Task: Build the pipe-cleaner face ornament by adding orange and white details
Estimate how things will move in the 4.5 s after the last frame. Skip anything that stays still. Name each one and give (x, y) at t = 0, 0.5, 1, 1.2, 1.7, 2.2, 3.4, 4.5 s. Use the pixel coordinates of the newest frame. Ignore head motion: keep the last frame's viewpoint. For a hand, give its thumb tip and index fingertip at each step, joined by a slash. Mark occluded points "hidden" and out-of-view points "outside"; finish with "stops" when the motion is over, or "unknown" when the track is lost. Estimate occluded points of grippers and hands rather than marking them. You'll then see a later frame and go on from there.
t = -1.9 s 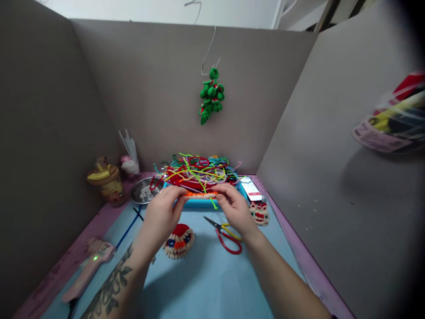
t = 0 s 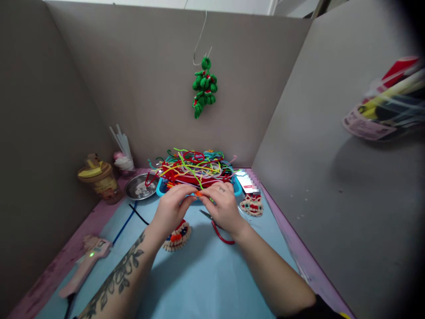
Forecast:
left hand: (194, 196)/(198, 193) (194, 197)/(197, 197) (192, 193)/(194, 191) (194, 196)/(198, 193) (190, 194)/(194, 196) (191, 195)/(194, 196) (194, 197)/(195, 195) (191, 194)/(187, 178)

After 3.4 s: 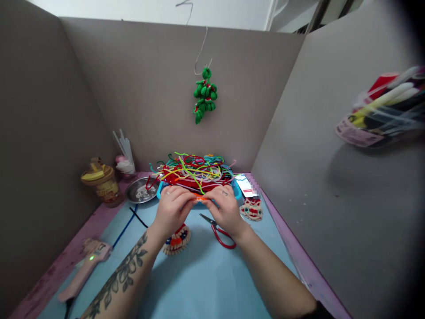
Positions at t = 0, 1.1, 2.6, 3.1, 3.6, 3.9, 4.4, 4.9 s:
orange and white pipe-cleaner strip: (201, 200) (200, 196) (193, 195) (194, 226) (190, 232) (189, 235) (214, 215) (202, 258)
red pipe-cleaner face ornament with blue eyes: (177, 239) (177, 239) (177, 239) (177, 239) (177, 239) (181, 241) (187, 234) (182, 236)
left hand: (195, 201)/(195, 199) (192, 198)/(188, 181) (185, 193)/(184, 191) (174, 233)/(172, 220) (168, 267)/(162, 264) (173, 257)/(173, 250) (177, 236)/(186, 226) (175, 257)/(177, 229)
right hand: (204, 200)/(203, 200) (206, 196)/(203, 196) (202, 198)/(202, 185) (206, 225)/(206, 224) unknown

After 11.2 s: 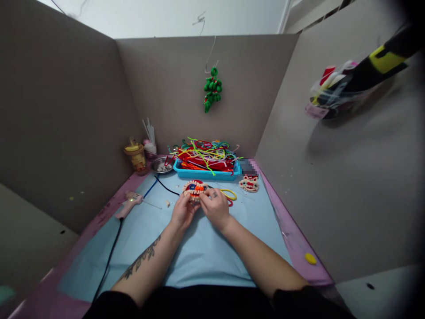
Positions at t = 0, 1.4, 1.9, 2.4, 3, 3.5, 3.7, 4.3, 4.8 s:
right hand: (201, 198)/(201, 199) (202, 193)/(204, 193) (204, 191)/(204, 188) (205, 193)/(206, 186) (206, 193)/(208, 183) (209, 190)/(209, 185) (208, 191)/(209, 186) (206, 192)/(209, 183) (204, 194)/(209, 183)

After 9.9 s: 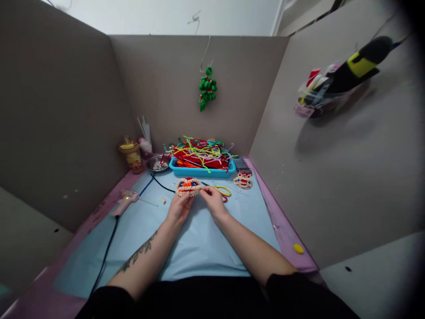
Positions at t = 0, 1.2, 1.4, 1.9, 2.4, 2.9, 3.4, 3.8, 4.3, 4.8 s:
right hand: (201, 190)/(200, 191) (200, 190)/(203, 182) stops

